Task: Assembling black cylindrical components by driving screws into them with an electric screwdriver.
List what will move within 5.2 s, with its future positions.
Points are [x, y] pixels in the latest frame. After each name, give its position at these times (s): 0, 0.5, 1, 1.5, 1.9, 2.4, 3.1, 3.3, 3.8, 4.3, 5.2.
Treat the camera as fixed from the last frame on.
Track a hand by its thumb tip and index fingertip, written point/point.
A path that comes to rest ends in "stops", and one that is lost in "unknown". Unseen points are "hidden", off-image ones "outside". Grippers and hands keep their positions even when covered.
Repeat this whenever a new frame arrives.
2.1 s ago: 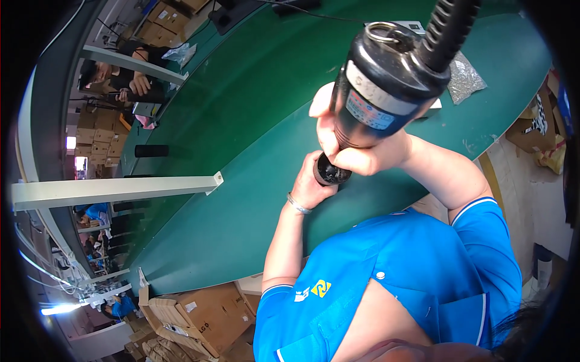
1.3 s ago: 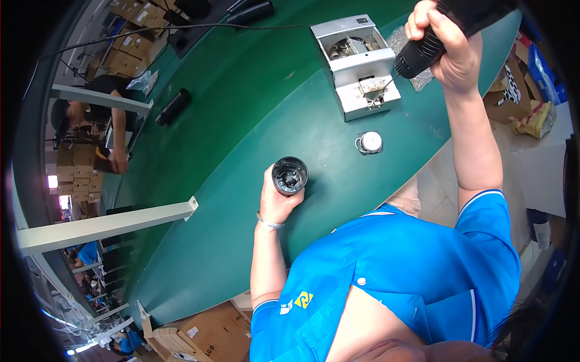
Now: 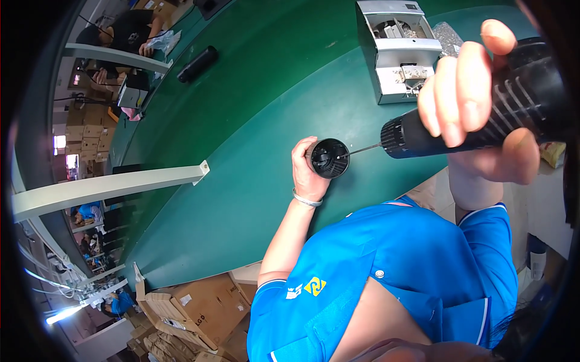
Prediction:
black electric screwdriver: [489, 104] [435, 74] [418, 70] [412, 58] [513, 49] [487, 46] [484, 94] [459, 76] [440, 68] [433, 69] [543, 67]
black cylindrical housing: [328, 157] [331, 155] [331, 155] [330, 149] [316, 142] [323, 155] [332, 155] [335, 150] hidden hidden [307, 136]
left hand: [334, 159]/[311, 141] [334, 158]/[314, 139] [335, 158]/[313, 140] [337, 157]/[313, 136] [330, 154]/[303, 131] [329, 153]/[306, 129] [341, 156]/[316, 137] [340, 154]/[317, 134] unknown
right hand: [474, 141]/[429, 22] [386, 120]/[357, 31] [359, 119]/[346, 43] [370, 110]/[347, 34] unknown

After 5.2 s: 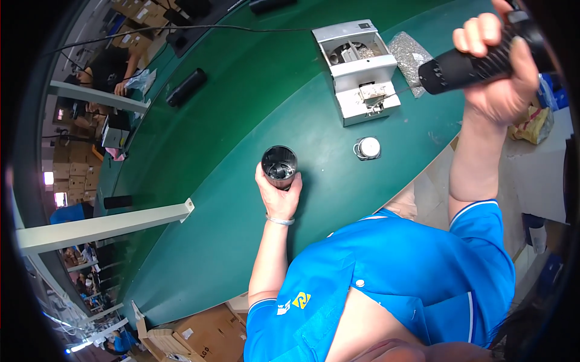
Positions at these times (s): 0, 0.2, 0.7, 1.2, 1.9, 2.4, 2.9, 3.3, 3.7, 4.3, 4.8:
black electric screwdriver: [494, 56] [456, 42] [469, 46] [437, 43] [431, 93] [393, 93] [388, 98] [384, 110] [489, 118] [404, 100] [320, 70]
black cylindrical housing: [279, 167] [292, 165] [300, 175] [300, 176] [307, 172] [308, 175] [308, 178] [308, 180] [292, 190] [202, 89] [202, 89]
left hand: [301, 178]/[271, 162] [304, 179]/[274, 159] [311, 180]/[283, 162] [311, 182]/[281, 162] [316, 177]/[291, 159] unknown
right hand: [515, 37]/outside [442, 26]/outside [442, 32]/[429, 3] [418, 26]/[399, 6] [375, 123]/[337, 38] [323, 141]/[306, 73] [325, 149]/[306, 81] [326, 171]/[299, 92] [488, 128]/[433, 21] [375, 139]/[349, 78] [292, 111]/[276, 72]

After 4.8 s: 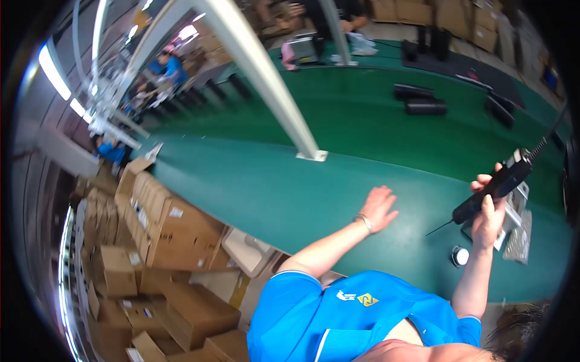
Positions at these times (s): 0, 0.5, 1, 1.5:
black electric screwdriver: [494, 188] [492, 155] [487, 191] [487, 191]
left hand: [395, 209]/[394, 194] [403, 206]/[399, 192] [427, 218]/[423, 192] [463, 301]/[461, 284]
right hand: [485, 196]/[490, 168] [473, 167]/[487, 154] [437, 177]/[448, 169] [435, 178]/[445, 170]

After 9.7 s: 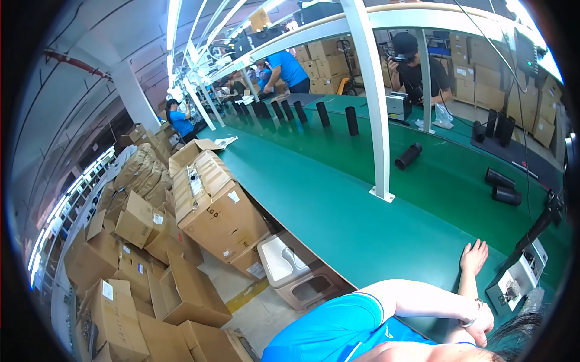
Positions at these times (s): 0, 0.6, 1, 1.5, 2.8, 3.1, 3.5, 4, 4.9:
left hand: [482, 344]/[477, 335] [481, 343]/[475, 336] [482, 341]/[476, 332] [476, 343]/[468, 335] [481, 333]/[473, 326] [481, 333]/[474, 326] [482, 335]/[473, 330] [483, 340]/[475, 333] [470, 286]/[475, 267]

